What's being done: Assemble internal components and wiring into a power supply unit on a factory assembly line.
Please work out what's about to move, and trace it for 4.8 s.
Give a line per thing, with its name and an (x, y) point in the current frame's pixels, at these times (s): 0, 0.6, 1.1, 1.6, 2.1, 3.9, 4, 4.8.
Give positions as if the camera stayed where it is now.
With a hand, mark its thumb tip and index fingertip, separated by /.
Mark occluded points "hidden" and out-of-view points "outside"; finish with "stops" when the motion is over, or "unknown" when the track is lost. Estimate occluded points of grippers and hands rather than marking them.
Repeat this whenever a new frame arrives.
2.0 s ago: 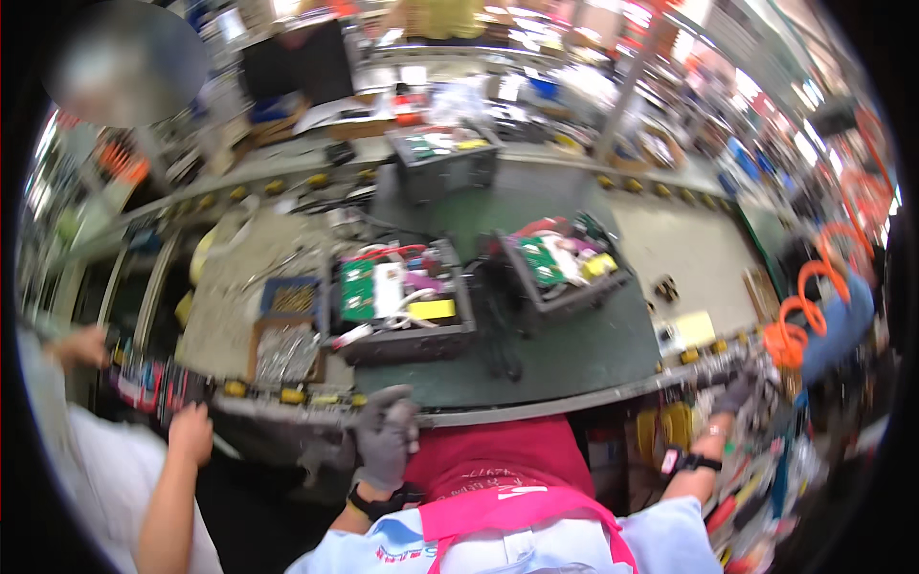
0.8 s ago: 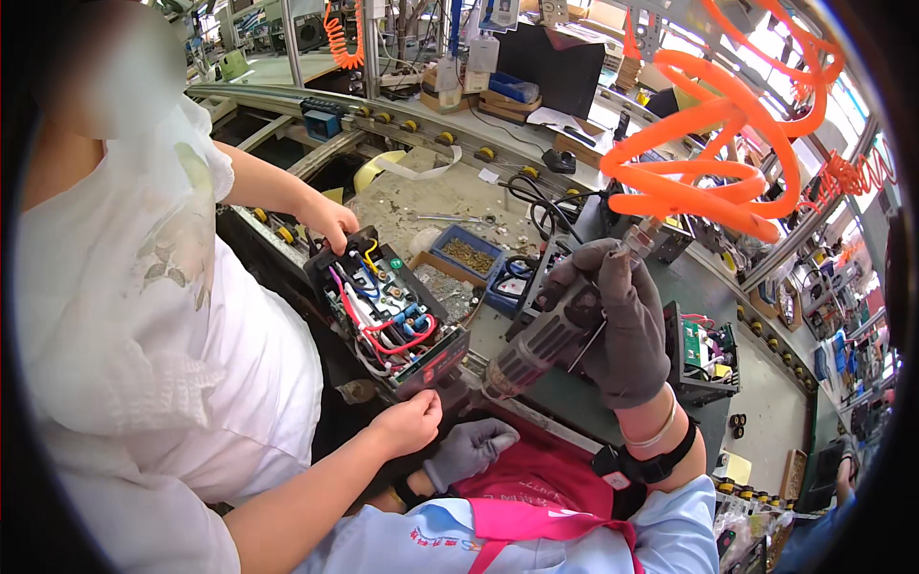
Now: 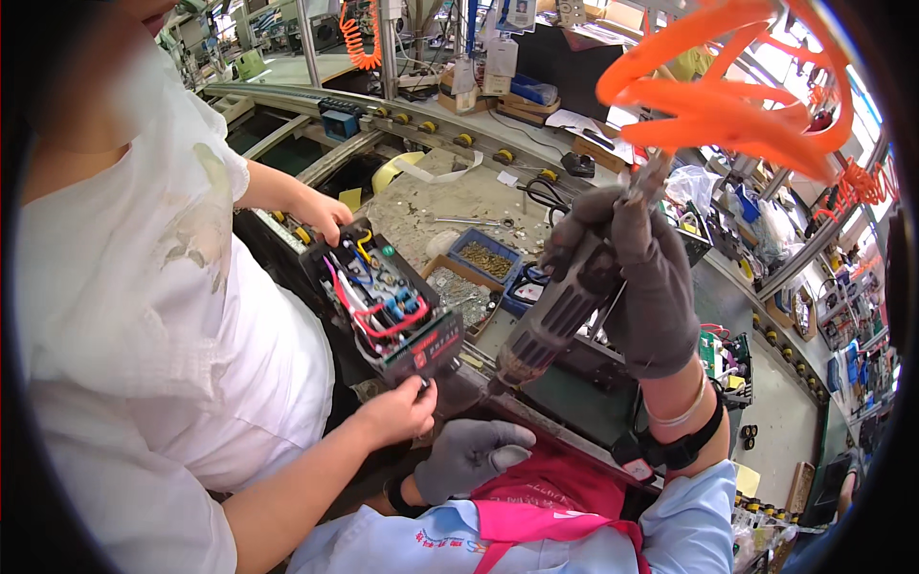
pneumatic screwdriver with orange hose: (563, 304) (541, 307) (419, 296) (379, 298) (379, 289) (295, 238) stops
thin metal hand tool: (609, 310) (590, 304) hidden hidden hidden (584, 423) (587, 424) (679, 372)
left hand: (517, 448)/(524, 436) (536, 411)/(514, 353) (453, 359)/(445, 340) (423, 350)/(411, 329) (429, 354)/(409, 325) (571, 398)/(583, 399) (572, 399)/(584, 400) (683, 372)/(688, 362)
right hand: (634, 205)/(583, 209) (577, 205)/(539, 221) (589, 353)/(593, 314) (716, 396)/(709, 388) (705, 398)/(698, 392) (597, 445)/(603, 423) (596, 444)/(603, 421) (710, 390)/(715, 369)

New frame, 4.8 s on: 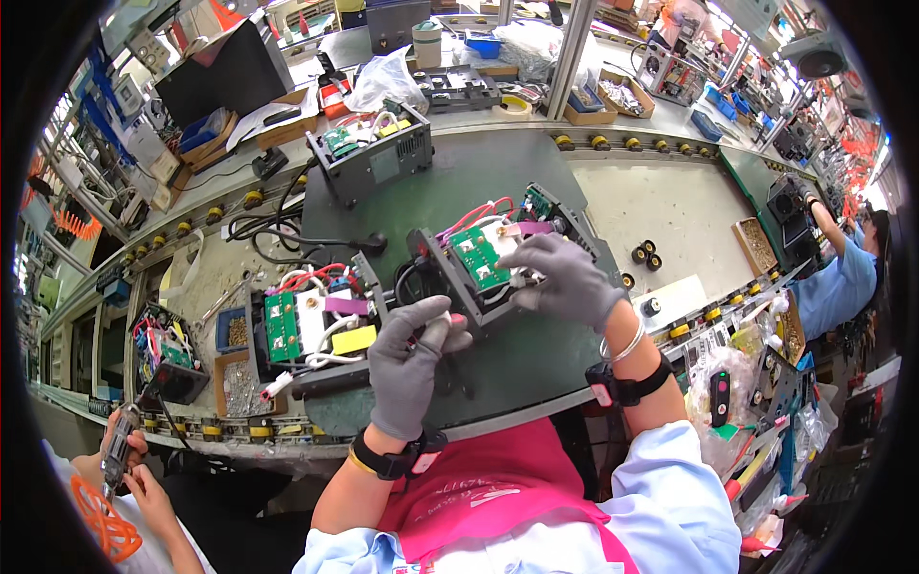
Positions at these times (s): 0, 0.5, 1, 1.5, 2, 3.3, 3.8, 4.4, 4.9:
thin metal hand tool: (438, 324) (485, 290) (476, 279) (470, 293) (480, 280) (494, 298) (442, 316) (350, 345) (359, 247)
open black power supply unit with cord: (370, 152) (370, 152) (370, 152) (370, 152) (370, 152) (370, 152) (370, 152) (368, 150) (406, 188)
left hand: (440, 322)/(444, 300) (475, 299)/(475, 275) (465, 282)/(464, 269) (459, 266)/(461, 278) (473, 285)/(477, 270) (491, 306)/(492, 290) (416, 316)/(424, 293) (345, 291)/(367, 276) (286, 165)/(299, 155)
right hand: (518, 293)/(505, 267) (496, 304)/(509, 284) (499, 301)/(509, 286) (501, 304)/(508, 284) (503, 305)/(502, 283) (502, 303)/(489, 251) (585, 241)/(544, 215) (383, 161)/(367, 127) (396, 197)/(386, 186)

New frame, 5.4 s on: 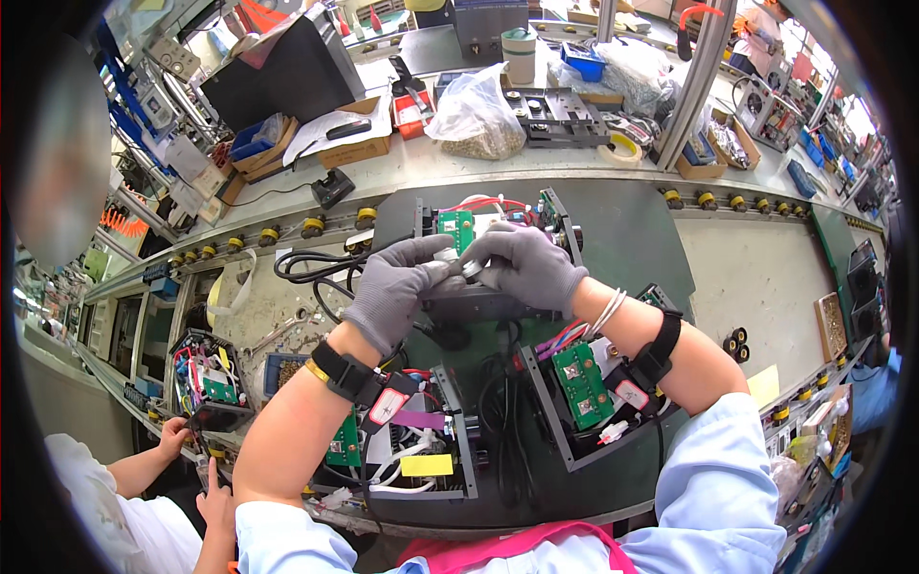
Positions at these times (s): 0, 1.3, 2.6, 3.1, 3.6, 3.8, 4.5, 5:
left hand: (439, 258)/(449, 240) (443, 271)/(456, 261) (447, 295)/(452, 279) (498, 293)/(505, 243) (502, 293)/(516, 252) (514, 286)/(522, 260) (535, 281)/(533, 251) (249, 414)/(249, 405)
right hand: (485, 274)/(471, 259) (478, 274)/(480, 251) (547, 289)/(531, 222) (529, 266)/(544, 225) (531, 282)/(517, 251) (542, 291)/(531, 266) (538, 268)/(531, 247) (556, 269)/(548, 259)

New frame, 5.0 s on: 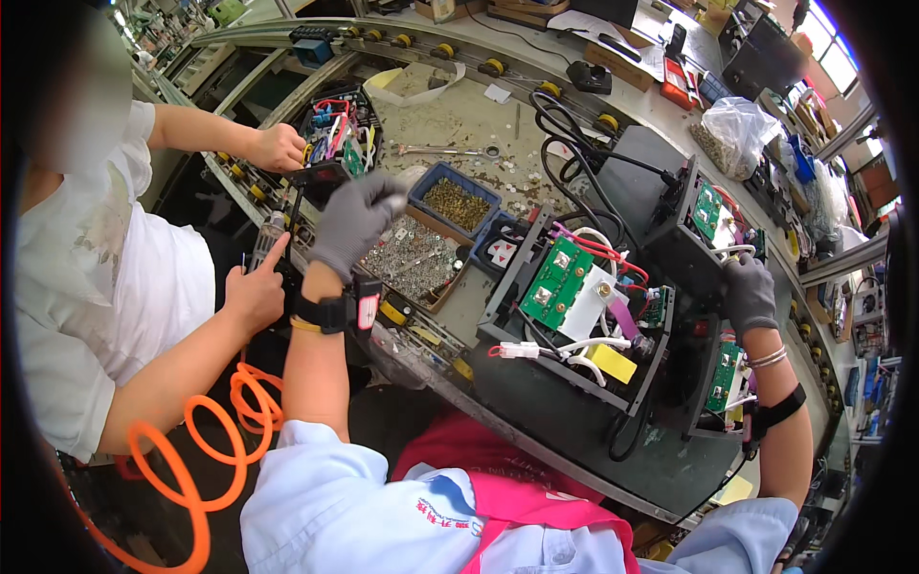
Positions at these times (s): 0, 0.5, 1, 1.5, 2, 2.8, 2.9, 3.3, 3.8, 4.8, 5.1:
left hand: (401, 203)/(403, 195) (409, 257)/(404, 248) (405, 237)/(402, 232) (405, 215)/(404, 209) (380, 231)/(382, 227) (423, 260)/(421, 250) (419, 250)/(412, 249) (407, 247)/(406, 249) (397, 238)/(399, 237) (695, 450)/(725, 435) (688, 419)/(699, 409)
right hand: (728, 284)/(728, 273) (729, 285)/(729, 269) (726, 279)/(727, 267) (726, 279)/(727, 267) (726, 279)/(727, 266) (724, 279)/(725, 264) (724, 276)/(726, 263) (724, 275)/(725, 262) (761, 356)/(765, 317) (745, 432)/(759, 414) (726, 426)/(742, 406)

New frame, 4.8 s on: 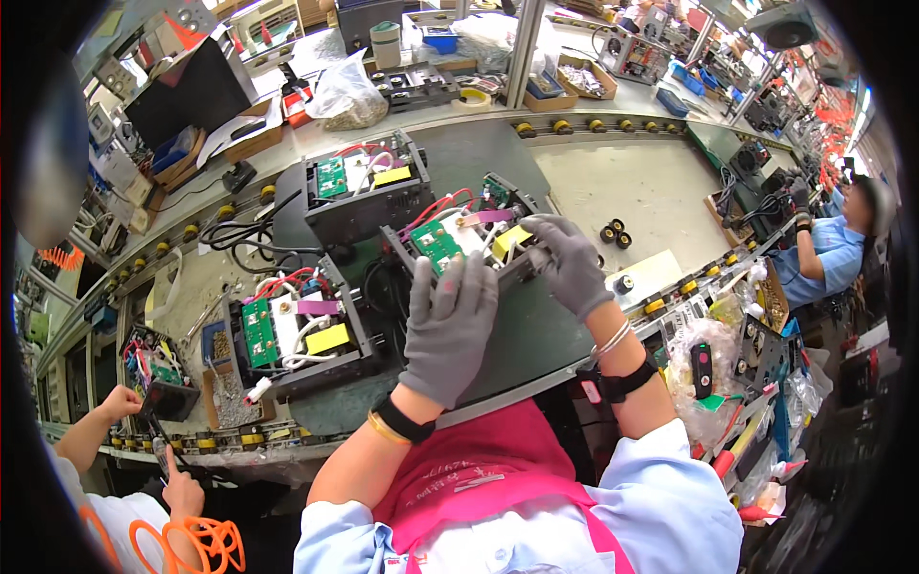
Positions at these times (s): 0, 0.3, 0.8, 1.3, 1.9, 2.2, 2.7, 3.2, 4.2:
left hand: (485, 315)/(486, 279) (467, 302)/(467, 287) (474, 303)/(472, 284) (494, 288)/(471, 217) (499, 289)/(478, 265) (502, 287)/(481, 274) (382, 368)/(362, 338) (314, 383)/(297, 361) (329, 382)/(304, 348)
right hand: (531, 251)/(523, 227) (516, 266)/(503, 242) (511, 284)/(500, 269) (511, 285)/(506, 228) (514, 276)/(492, 226) (516, 278)/(493, 224) (493, 293)/(479, 231) (351, 381)/(320, 348) (350, 371)/(320, 333)

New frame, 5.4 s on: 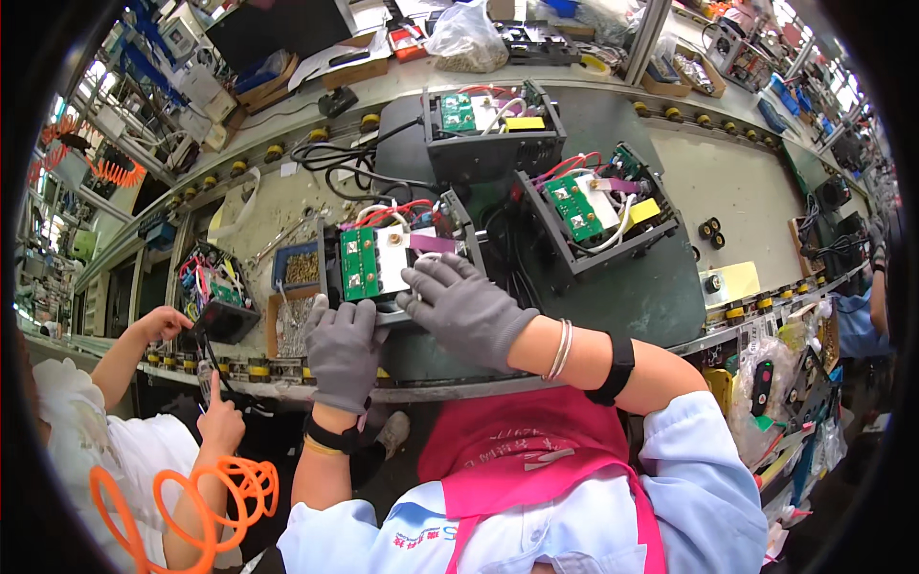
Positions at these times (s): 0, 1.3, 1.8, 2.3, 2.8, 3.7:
left hand: (385, 327)/(370, 314) (485, 169)/(479, 149) (482, 167)/(481, 155) (455, 168)/(459, 142) (448, 161)/(456, 157) (406, 177)/(399, 138)
right hand: (439, 330)/(405, 292) (515, 159)/(506, 114) (512, 149)/(507, 139) (523, 153)/(495, 113) (510, 147)/(500, 136) (582, 151)/(560, 108)

